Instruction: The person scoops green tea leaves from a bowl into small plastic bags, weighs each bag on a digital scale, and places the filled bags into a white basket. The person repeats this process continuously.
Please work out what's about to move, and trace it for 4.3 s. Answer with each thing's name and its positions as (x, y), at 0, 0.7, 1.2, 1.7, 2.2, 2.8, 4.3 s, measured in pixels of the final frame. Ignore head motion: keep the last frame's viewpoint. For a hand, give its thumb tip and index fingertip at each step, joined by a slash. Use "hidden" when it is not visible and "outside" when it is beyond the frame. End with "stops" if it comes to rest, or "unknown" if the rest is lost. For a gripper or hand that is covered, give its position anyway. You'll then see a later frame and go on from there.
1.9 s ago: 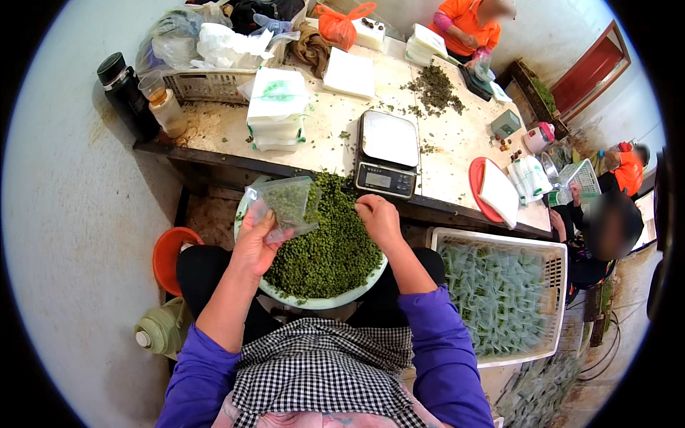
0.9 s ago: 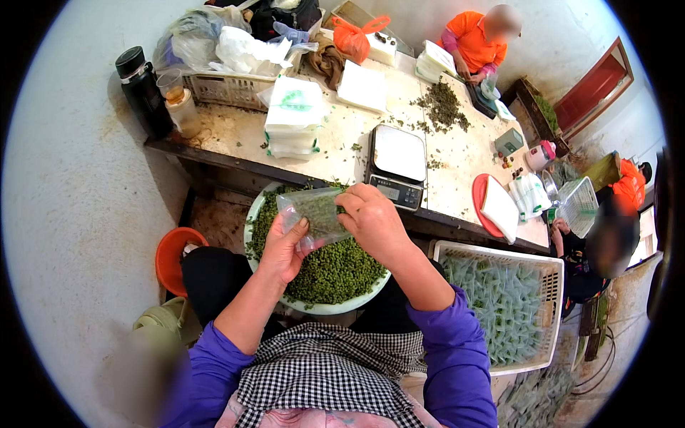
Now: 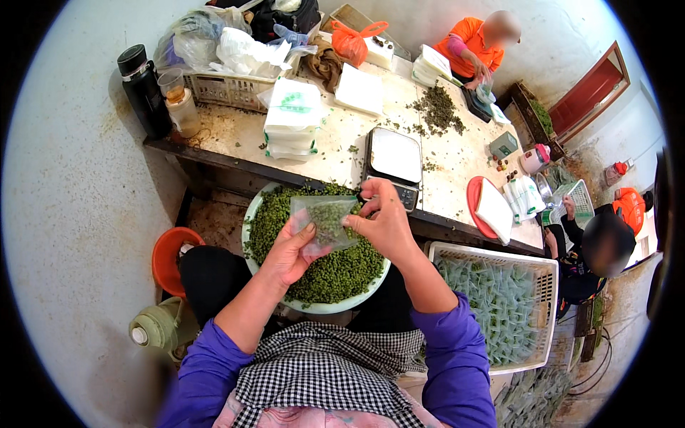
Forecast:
small clear plastic bag: (323, 223) (331, 206) (333, 219) (339, 226) (341, 228) (350, 231) (401, 153)
left hand: (314, 224)/(316, 208) (332, 233)/(329, 229) (325, 234)/(323, 227) (328, 242)/(330, 233) (337, 251)/(341, 240) (339, 232)/(330, 212) (355, 191)/(352, 189)
right hand: (346, 218)/(359, 195) (340, 212)/(354, 212) (334, 232)/(345, 227) (346, 240)/(357, 224) (357, 233)/(364, 227) (368, 243)/(371, 226) (406, 210)/(406, 204)

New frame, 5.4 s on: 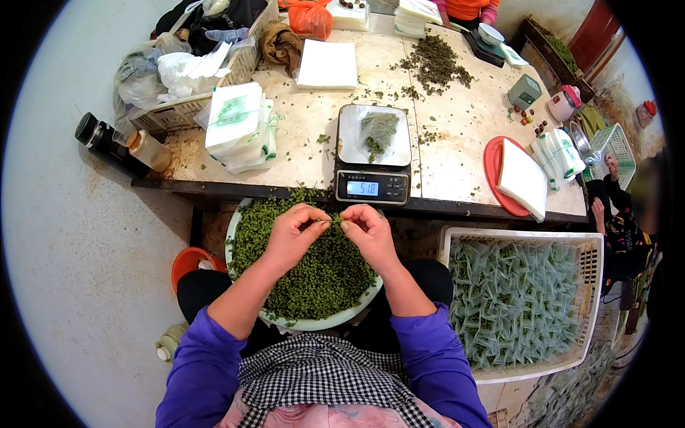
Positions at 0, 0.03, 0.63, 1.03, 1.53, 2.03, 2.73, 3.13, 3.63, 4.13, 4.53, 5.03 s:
small clear plastic bag: (377, 134) (377, 134) (377, 134) (377, 134) (377, 134) (377, 134) (336, 195) (316, 276) (341, 265) (485, 253) hidden hidden
left hand: (324, 225)/(325, 220) (322, 225)/(323, 220) (324, 206)/(323, 202) (363, 163)/(364, 157) (335, 176)/(340, 162) (317, 231)/(318, 218) (310, 229)/(302, 196) (318, 281)/(313, 249) (330, 264)/(339, 249) (400, 259)/(420, 226) (382, 224)/(398, 210) (273, 173)/(272, 162)
right hand: (341, 224)/(343, 215) (340, 223)/(343, 212) (338, 224)/(340, 221) (339, 231)/(347, 217) (341, 228)/(348, 223) (383, 158)/(399, 129) (355, 195)/(357, 180) (325, 311)/(334, 289) (339, 303)/(339, 279) (487, 265)/(483, 263) (579, 307)/(578, 308) (572, 255)/(575, 249)

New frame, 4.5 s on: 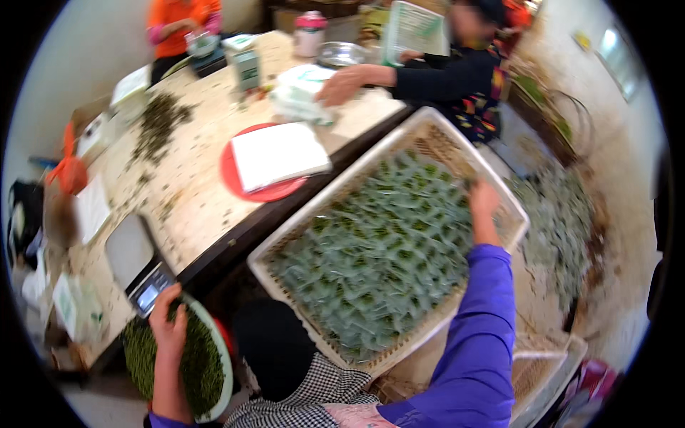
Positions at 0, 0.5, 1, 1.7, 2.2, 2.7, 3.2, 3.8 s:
small clear plastic bag: hidden (61, 308) (62, 301) (75, 328) (139, 387) (118, 402) (121, 386) (124, 382)
left hand: (180, 310)/(177, 292) (101, 329)/(94, 324) (82, 317)/(80, 317) (100, 341)/(98, 348) (159, 405)/(151, 398) (133, 402)/(129, 403) (134, 386)/(131, 387) (137, 383)/(133, 383)
right hand: (475, 185)/(476, 185) (407, 160)/(405, 153) (120, 293)/(114, 282) (91, 321)/(95, 316) (164, 376)/(163, 371) (191, 368)/(168, 349) (159, 326)/(158, 315) (163, 325)/(156, 309)

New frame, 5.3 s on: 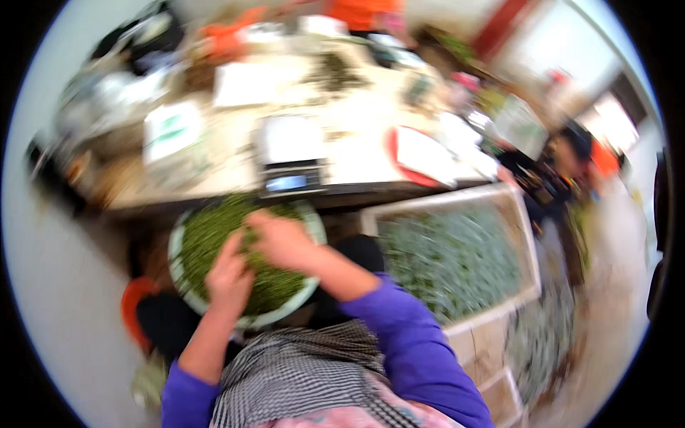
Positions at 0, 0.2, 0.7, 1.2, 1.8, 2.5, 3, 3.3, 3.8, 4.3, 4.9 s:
small clear plastic bag: hidden hidden hidden (250, 244) (240, 236) (223, 224) (275, 175) (284, 134) (287, 133) (287, 133) (289, 124)
handful of green tea leaves: (250, 244) (240, 232) (247, 241) (257, 242) (243, 235) (233, 217) (277, 176) (284, 141) (284, 141) (284, 141) hidden
left hand: (245, 264)/(245, 258) (229, 256)/(227, 257) (240, 261)/(238, 262) (249, 273)/(250, 268) (227, 245)/(229, 238) (206, 241)/(207, 234) (237, 218)/(233, 213) (268, 235)/(264, 230) (271, 233)/(265, 231) (261, 224)/(257, 222) (270, 227)/(267, 217)
right hand: (257, 248)/(255, 225) (246, 238)/(244, 217) (254, 241)/(254, 224) (267, 249)/(264, 226) (264, 219)/(260, 210) (280, 223)/(278, 203) (298, 163)/(298, 162) (298, 153)/(303, 144) (272, 236)/(272, 226) (269, 236)/(273, 230) (292, 137)/(299, 128)

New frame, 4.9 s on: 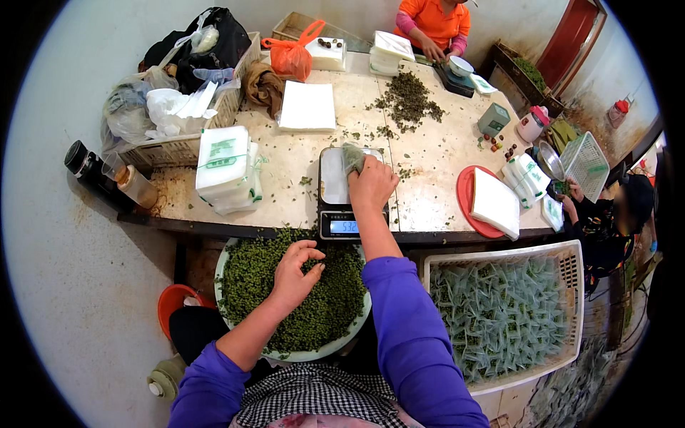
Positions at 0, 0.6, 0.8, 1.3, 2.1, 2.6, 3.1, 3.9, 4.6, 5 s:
small clear plastic bag: (354, 158) (321, 294) (321, 312) (341, 305) (503, 274) hidden hidden hidden hidden hidden
left hand: (321, 268)/(320, 257) (315, 303)/(314, 273) (315, 318)/(314, 290) (327, 310)/(334, 294) (397, 285)/(413, 256) (381, 285)/(392, 273) (229, 201)/(223, 187) (207, 172)/(216, 172) (225, 165)/(209, 154) (225, 178)/(215, 154)
right hand: (358, 171)/(365, 163) (336, 295)/(335, 278) (337, 345)/(338, 319) (335, 332)/(334, 305) (497, 281)/(497, 279) (559, 308)/(559, 308) (528, 243)/(530, 236) (249, 178)/(259, 151) (251, 192)/(257, 162) (268, 179)/(293, 134)

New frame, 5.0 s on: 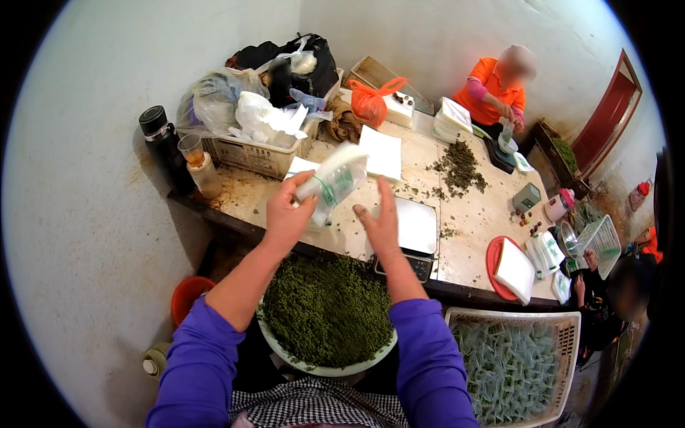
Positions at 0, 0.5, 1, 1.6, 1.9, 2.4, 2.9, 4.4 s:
bundle of plastic bags with green print: (334, 182) (327, 293) (301, 330) (291, 338) (326, 288) (298, 255) (296, 252) (304, 179)
thin green tie band: (324, 190) (322, 287) (296, 320) (250, 323) (181, 277) hidden hidden hidden
left hand: (316, 198)/(311, 175) (301, 290)/(293, 240) (281, 317)/(275, 286) (235, 311)/(243, 310) (173, 278)/(176, 274) (260, 265)/(258, 250) (275, 256)/(265, 234) (307, 205)/(302, 206)
right hand: (350, 210)/(378, 178) (344, 301)/(351, 272) (322, 335)/(326, 309) (319, 338)/(314, 326) (343, 302)/(351, 278) (313, 266)/(324, 249) (305, 276)/(322, 255) (330, 210)/(337, 200)

